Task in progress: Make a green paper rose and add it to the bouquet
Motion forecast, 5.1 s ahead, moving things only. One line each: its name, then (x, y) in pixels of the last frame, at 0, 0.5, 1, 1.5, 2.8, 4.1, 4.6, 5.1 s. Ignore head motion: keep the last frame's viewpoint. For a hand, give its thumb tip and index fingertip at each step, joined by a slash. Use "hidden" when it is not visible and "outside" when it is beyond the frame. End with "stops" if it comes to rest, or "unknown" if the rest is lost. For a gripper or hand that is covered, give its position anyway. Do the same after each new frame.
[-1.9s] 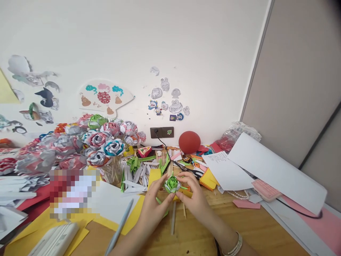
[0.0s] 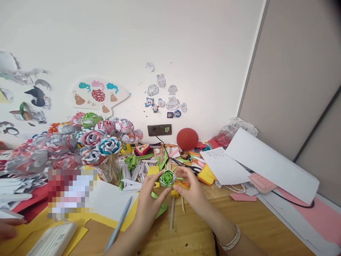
green and white paper rose: (167, 178) (169, 180) (169, 180) (172, 182) (174, 182) (176, 177) (176, 177) (172, 179)
left hand: (167, 186)/(164, 171) (169, 188)/(165, 175) (168, 187)/(165, 175) (172, 191)/(170, 180) (170, 191)/(168, 172) (164, 187)/(169, 175) (170, 193)/(170, 175) (167, 187)/(165, 175)
right hand: (175, 185)/(177, 169) (174, 184)/(173, 178) (174, 185)/(173, 177) (177, 187)/(174, 173) (178, 188)/(179, 164) (180, 180)/(176, 167) (179, 182)/(176, 167) (176, 186)/(173, 169)

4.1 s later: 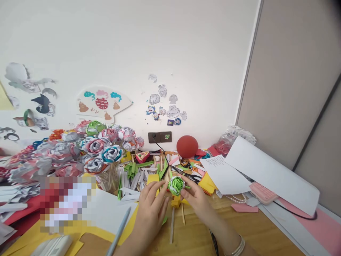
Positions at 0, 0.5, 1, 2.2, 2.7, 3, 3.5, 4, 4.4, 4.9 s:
green and white paper rose: (176, 186) (177, 186) (173, 188) (168, 199) (168, 202) (176, 212) (174, 221) (175, 221) (174, 205) (171, 197)
left hand: (164, 196)/(170, 183) (170, 203)/(171, 183) (168, 197)/(166, 184) (164, 186)/(165, 187) (165, 189)/(163, 192) (173, 199)/(172, 204) (174, 205)/(174, 209) (174, 207)/(177, 210) (171, 199)/(171, 186) (172, 204)/(173, 184)
right hand: (180, 189)/(177, 175) (179, 191)/(177, 175) (177, 195)/(173, 177) (175, 207)/(167, 190) (179, 201)/(168, 193) (175, 199)/(169, 195) (175, 206)/(175, 207) (179, 206)/(174, 208) (178, 195)/(177, 195) (177, 189)/(178, 190)

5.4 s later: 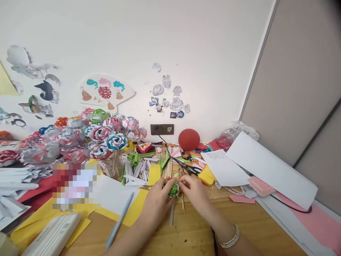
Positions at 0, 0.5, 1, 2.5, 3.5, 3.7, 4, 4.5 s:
green and white paper rose: (174, 188) (169, 183) (170, 185) (171, 185) (158, 174) stops
yellow hot glue gun: hidden hidden hidden hidden (181, 177) (189, 175) (181, 189) (182, 187)
left hand: (171, 195)/(176, 179) (165, 189)/(168, 175) (171, 190)/(173, 174) (174, 193)/(174, 173) (159, 174)/(158, 165) (159, 173)/(154, 165) stops
right hand: (179, 182)/(177, 185) (176, 183)/(172, 176) (176, 184)/(174, 181) (176, 182)/(179, 182) (189, 184)/(184, 172) (188, 182)/(184, 175) (176, 191)/(177, 187) (176, 188)/(179, 186)

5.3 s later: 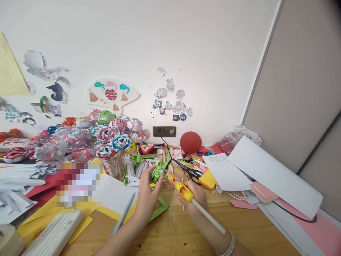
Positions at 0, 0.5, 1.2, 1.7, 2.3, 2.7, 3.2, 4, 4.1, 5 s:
green and white paper rose: (157, 174) (155, 172) (167, 180) (168, 182) (167, 181) (164, 181) (162, 177) (154, 170) (155, 170) (160, 178)
yellow hot glue gun: (182, 189) (180, 190) (204, 190) stops
wooden stick: (188, 201) (188, 201) (188, 201) (188, 201) (188, 201) (188, 201) (188, 201) (184, 191) (184, 189) (169, 195)
left hand: (161, 175)/(156, 166) (157, 172)/(153, 165) (173, 183)/(169, 170) (171, 185)/(170, 172) (172, 185)/(166, 172) (173, 184)/(167, 171) (168, 180)/(162, 171) (159, 169)/(155, 168) (160, 172)/(154, 167) (166, 180)/(161, 170)
right hand: (176, 190)/(181, 192) (182, 186)/(181, 187) (186, 187)/(174, 173) (181, 186)/(171, 179) (182, 184)/(175, 181) (179, 187)/(172, 183) (181, 185)/(173, 182) (181, 203)/(184, 201) (185, 201)/(184, 203) (183, 197)/(179, 198)

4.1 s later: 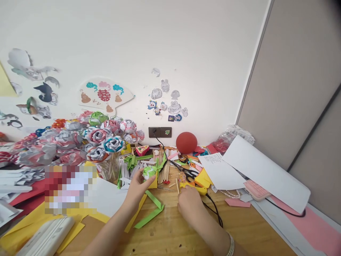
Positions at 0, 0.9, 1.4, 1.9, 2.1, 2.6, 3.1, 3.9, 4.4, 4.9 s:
green and white paper rose: (150, 172) (155, 180) (158, 183) (157, 183) (159, 183) (162, 187) (164, 188) (164, 192) stops
wooden stick: (178, 191) (162, 197) (146, 226) (165, 197) (168, 192) (169, 192) (170, 193) (170, 194) (168, 196) hidden
left hand: (155, 173)/(149, 169) (161, 182)/(156, 172) (163, 186)/(158, 175) (160, 187)/(157, 175) (161, 188)/(158, 175) (164, 194)/(162, 178) (167, 195)/(165, 181) (168, 198)/(167, 182) stops
right hand: (180, 202)/(179, 205) (178, 199)/(174, 200) (155, 222)/(158, 221) (172, 194)/(174, 195) (175, 189)/(173, 190) (174, 193)/(175, 194) (173, 191)/(172, 191) (172, 192)/(170, 199) (171, 196)/(167, 198) (169, 197)/(168, 202)

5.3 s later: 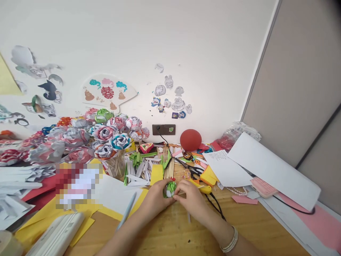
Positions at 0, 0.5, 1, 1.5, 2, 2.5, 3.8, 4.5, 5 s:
green and white paper rose: (170, 189) (171, 188) (171, 188) (171, 188) (171, 189) (171, 189) (172, 188) (171, 183) (175, 179)
left hand: (174, 197)/(175, 180) (175, 196)/(175, 180) (176, 197)/(175, 179) (176, 195)/(173, 178) (177, 197)/(175, 179) (177, 197)/(175, 180) (174, 195)/(173, 178) (174, 190)/(172, 174) (172, 179)/(173, 172)
right hand: (176, 195)/(175, 197) (175, 195)/(176, 196) (175, 192)/(176, 195) (175, 192)/(175, 194) (175, 192)/(177, 196) (177, 191)/(177, 195) (180, 184)/(181, 185) (184, 181)/(179, 182) (182, 183)/(180, 177)

